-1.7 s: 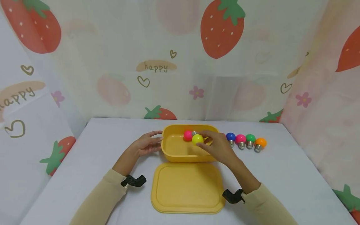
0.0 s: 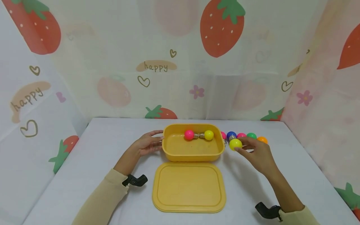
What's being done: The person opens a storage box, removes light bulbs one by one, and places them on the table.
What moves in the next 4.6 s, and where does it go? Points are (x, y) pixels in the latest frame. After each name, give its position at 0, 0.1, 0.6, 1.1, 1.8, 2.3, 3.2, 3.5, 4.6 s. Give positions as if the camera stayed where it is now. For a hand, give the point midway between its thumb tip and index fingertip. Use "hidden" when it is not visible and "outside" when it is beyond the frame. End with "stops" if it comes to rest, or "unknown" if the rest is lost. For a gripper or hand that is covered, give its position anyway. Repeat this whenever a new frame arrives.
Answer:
yellow light bulb: (235, 144) (235, 145) (233, 148) (232, 150) (232, 153) (232, 154) (234, 152) stops
right hand: (230, 142) (230, 142) (228, 146) (227, 148) (227, 150) (227, 150) (232, 145) (229, 143) (198, 140)

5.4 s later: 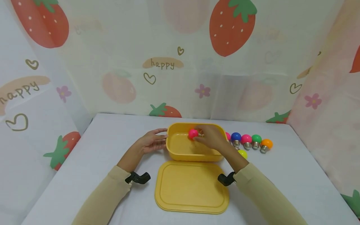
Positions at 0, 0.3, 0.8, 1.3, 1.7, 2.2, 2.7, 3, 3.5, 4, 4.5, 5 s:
pink light bulb: (193, 134) (193, 134) (192, 138) (191, 142) (190, 140) (193, 137) (202, 135) (209, 134) (223, 135) (235, 138) (246, 143) (255, 148)
right hand: (191, 133) (188, 134) (188, 136) (187, 140) (186, 138) (189, 136) (197, 132) (204, 131) (217, 130) (229, 134) (240, 138) (249, 141)

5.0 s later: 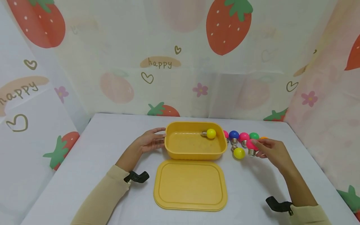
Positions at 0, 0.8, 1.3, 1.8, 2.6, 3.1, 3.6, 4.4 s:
pink light bulb: (252, 146) (249, 152) (246, 151) (244, 151) (250, 153) stops
right hand: (247, 139) (244, 145) (239, 145) (238, 146) (245, 140) (241, 138) (232, 135) (215, 130)

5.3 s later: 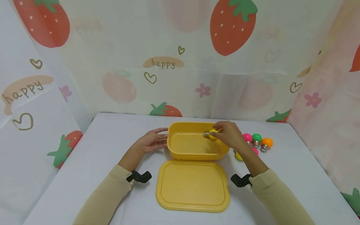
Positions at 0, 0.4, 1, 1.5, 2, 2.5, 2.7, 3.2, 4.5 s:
yellow light bulb: (212, 134) (212, 133) (211, 133) (208, 136) (206, 137) (210, 135) (212, 135) (218, 136) (242, 146)
right hand: (207, 130) (205, 131) (206, 133) (204, 135) (202, 136) (205, 134) (208, 134) (212, 134) (236, 141)

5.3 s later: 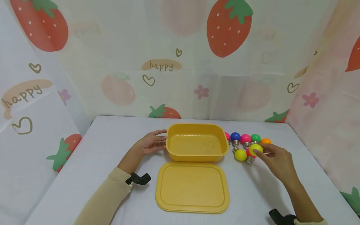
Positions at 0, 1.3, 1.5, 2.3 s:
yellow light bulb: (256, 150) (263, 156) (262, 157) (261, 159)
right hand: (249, 145) (256, 152) stops

